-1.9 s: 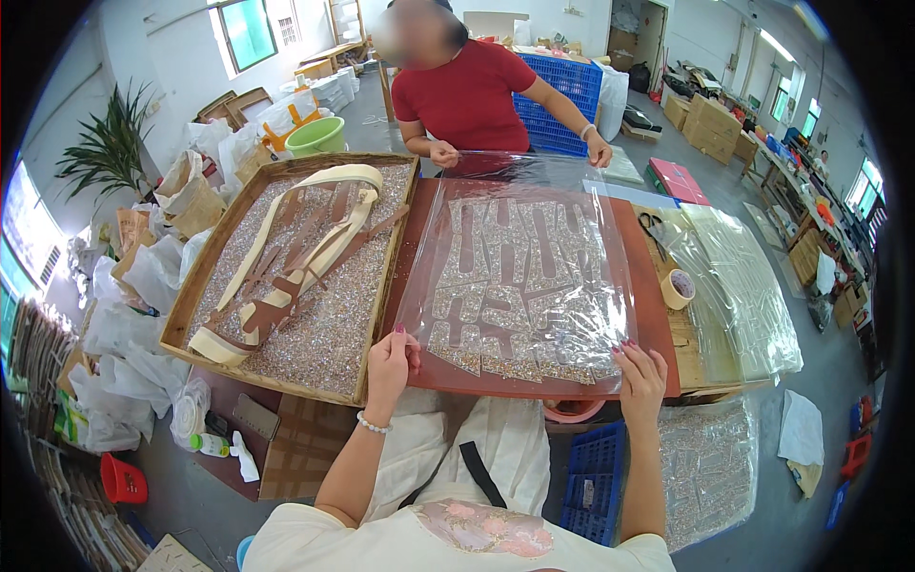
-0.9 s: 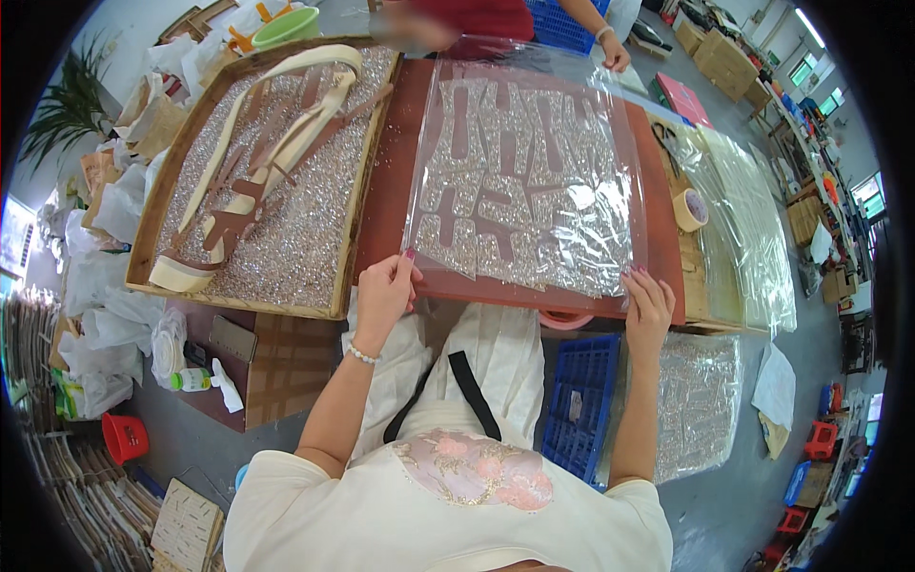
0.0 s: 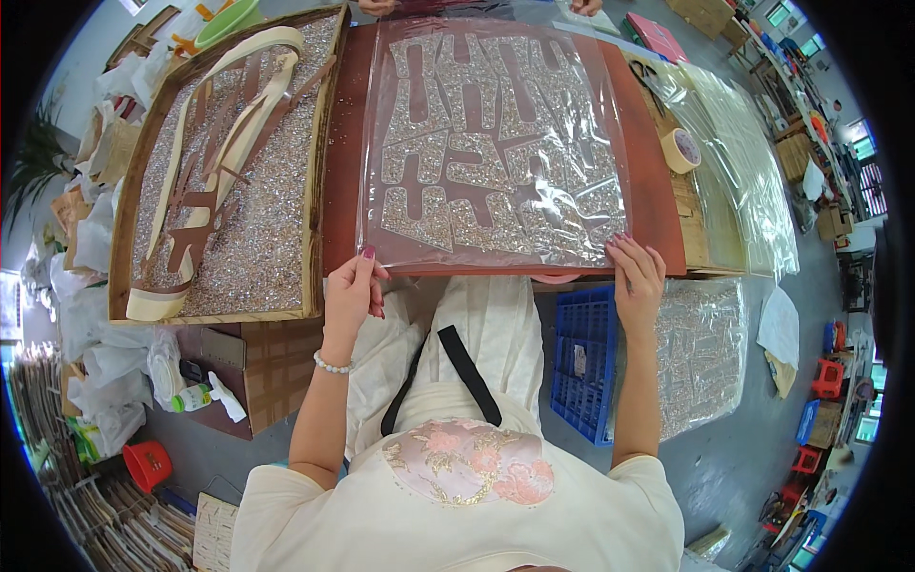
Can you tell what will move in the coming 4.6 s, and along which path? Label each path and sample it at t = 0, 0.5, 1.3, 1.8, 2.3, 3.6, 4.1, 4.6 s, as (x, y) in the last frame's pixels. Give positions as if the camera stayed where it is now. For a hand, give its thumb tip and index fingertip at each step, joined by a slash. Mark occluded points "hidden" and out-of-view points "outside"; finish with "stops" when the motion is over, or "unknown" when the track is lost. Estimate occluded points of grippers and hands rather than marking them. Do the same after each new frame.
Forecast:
left hand: (367, 251)/(383, 278) (367, 245)/(380, 273) (374, 247)/(388, 274) (379, 243)/(389, 271) (385, 243)/(391, 271) (126, 385)/(121, 390) unknown
right hand: (621, 259)/(615, 247) (619, 250)/(613, 236) (626, 253)/(619, 240) (623, 250)/(615, 235) (619, 250)/(611, 236) (595, 243)/(577, 223) (571, 245)/(559, 229) (471, 204)/(469, 173)

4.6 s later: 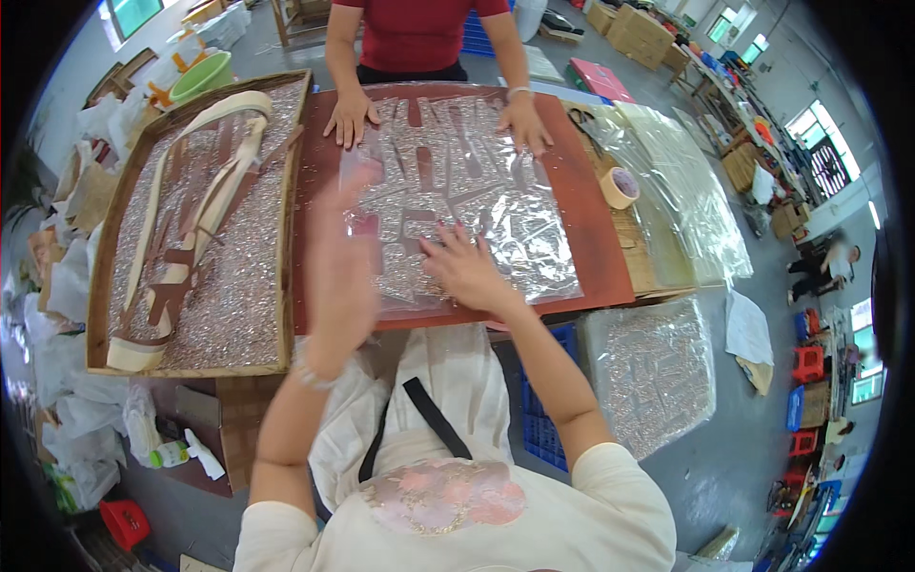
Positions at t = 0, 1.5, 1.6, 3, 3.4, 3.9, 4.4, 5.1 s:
clear plastic cover film: (455, 193) (455, 193) (455, 193) (452, 201) (539, 221) (703, 398) (689, 376) (653, 358)
sheet of rhinestone shapes: (455, 196) (455, 196) (455, 196) (451, 203) (537, 222) (700, 401) (687, 378) (652, 360)
left hand: (340, 253)/(327, 214) (359, 357)/(357, 319) (361, 356)/(360, 318) (356, 304)/(333, 276) (416, 306)/(405, 272) (602, 384)/(621, 387) (649, 324)/(654, 326) (589, 305)/(593, 296)
right hand: (428, 260)/(425, 232) (321, 237)/(328, 211) (310, 263)/(308, 234) (544, 159)/(549, 163) (619, 167)/(618, 164) (742, 457)/(741, 455) (728, 425)/(724, 426) (685, 406)/(691, 410)

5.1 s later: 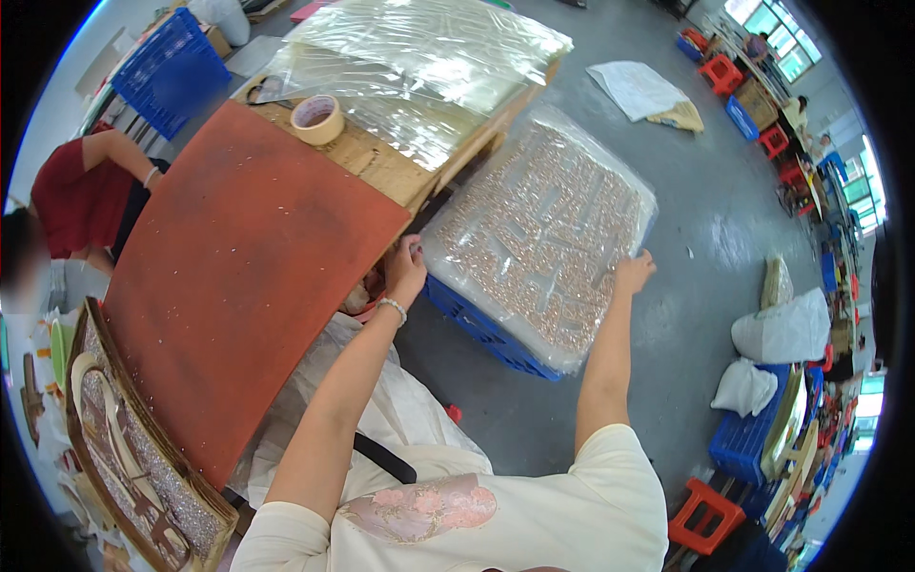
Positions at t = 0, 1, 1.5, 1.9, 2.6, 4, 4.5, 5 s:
clear plastic cover film: (543, 236) (451, 386) stops
sheet of rhinestone shapes: (543, 239) (451, 386) stops
clear plastic sheet with outline patterns: hidden (162, 213) (172, 409) (181, 386) (163, 467) (166, 475) (172, 490) (169, 484)
left hand: (416, 251)/(413, 239) (268, 489)/(266, 473) (231, 504)/(239, 489) (240, 495)/(250, 486) (236, 512)/(244, 506) (246, 505)/(256, 509) (237, 518)/(249, 520) (233, 520)/(244, 521)
right hand: (626, 252)/(639, 250) (122, 190)/(97, 190) (246, 506)/(224, 506) (293, 427)/(262, 427) (241, 523)/(230, 518) (250, 518)/(240, 513) (239, 519)/(235, 518) (230, 506)/(237, 505)

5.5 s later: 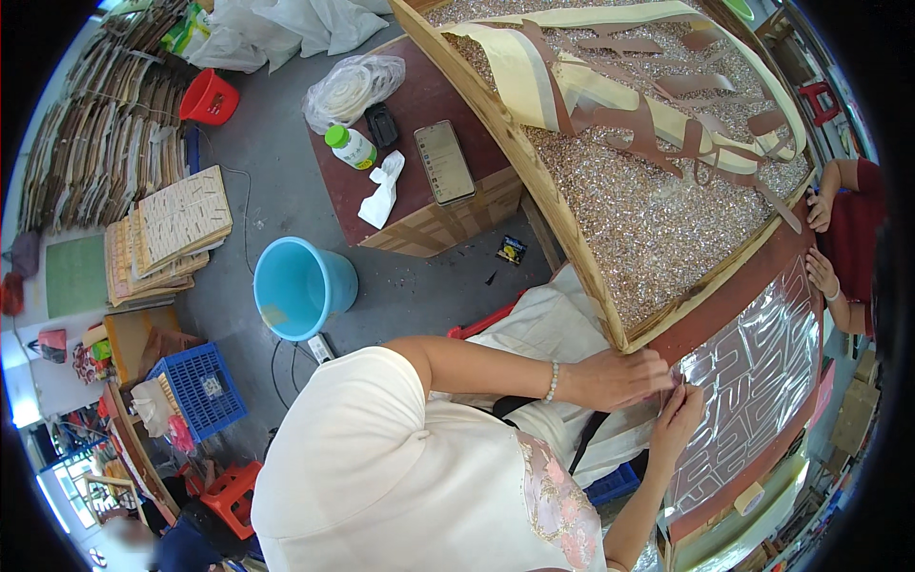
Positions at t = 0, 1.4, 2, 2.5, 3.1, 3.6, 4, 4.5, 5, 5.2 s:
clear plastic sheet with outline patterns: (743, 379) (748, 393) (761, 390) (761, 386) (759, 384) (765, 393) (761, 393) (759, 392) (762, 398) (752, 381)
left hand: (643, 397)/(662, 382) (623, 393)/(660, 387) (648, 411)/(685, 392) (643, 392)/(675, 389) (652, 402)/(690, 393) (748, 397)/(781, 362) (728, 387)/(755, 338) unknown
right hand: (680, 388)/(678, 394) (702, 398)/(704, 407) (700, 383)/(700, 389) (701, 391)/(708, 399) (745, 392)/(745, 400) (745, 387)/(744, 395) (750, 391)/(750, 396) (768, 407)/(769, 413) (771, 418)/(768, 425) (767, 410)/(764, 416)

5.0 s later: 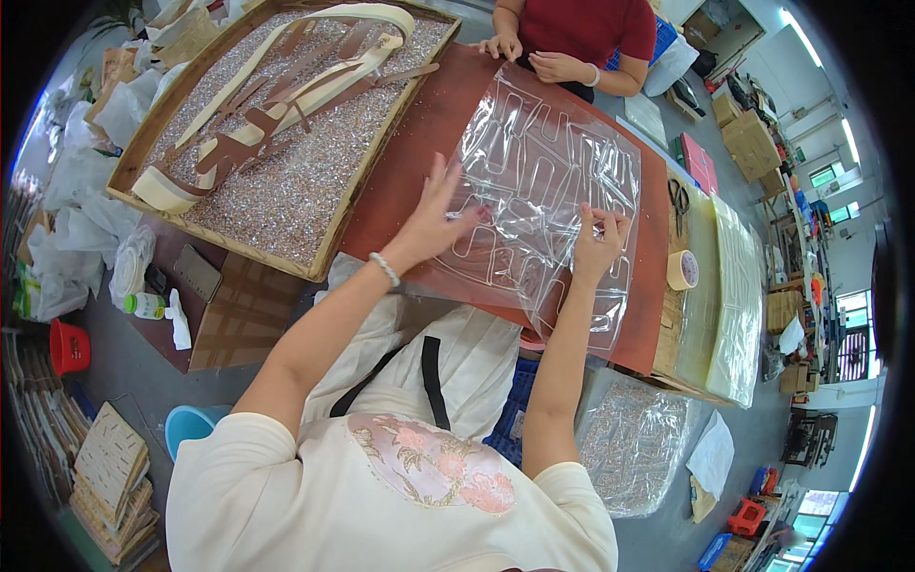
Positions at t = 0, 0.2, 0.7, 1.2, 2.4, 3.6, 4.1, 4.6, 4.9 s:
clear plastic sheet with outline patterns: (540, 200) (527, 200) (530, 196) (530, 191) (549, 208) (526, 178) (526, 172) (526, 176) (519, 176)
left hand: (476, 212)/(453, 166) (383, 297)/(405, 273) (250, 454)/(249, 451) (267, 451)/(267, 447) (472, 321)/(503, 289) (500, 225)/(465, 173) unknown
right hand: (584, 205)/(593, 213) (573, 205)/(579, 212) (564, 205)/(571, 212) (563, 202)/(570, 209) (573, 211)/(577, 217) (570, 161)/(587, 169) (574, 155)/(590, 159) (581, 150)/(595, 154) (581, 140)/(588, 155)

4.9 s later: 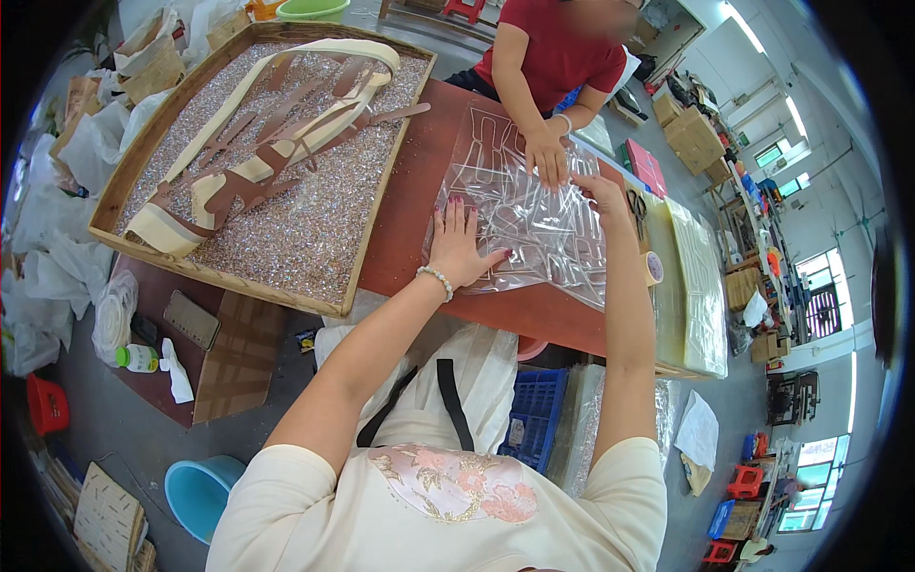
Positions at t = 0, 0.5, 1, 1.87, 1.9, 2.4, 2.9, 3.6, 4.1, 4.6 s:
right hand: (571, 172)/(576, 184) (533, 269)/(529, 246) (541, 248)/(533, 233) (561, 258)/(550, 230) (566, 256)/(554, 232) (572, 269)/(573, 243) (553, 298)/(560, 272) (605, 269)/(597, 247) (616, 269)/(606, 243) (608, 274)/(618, 250)

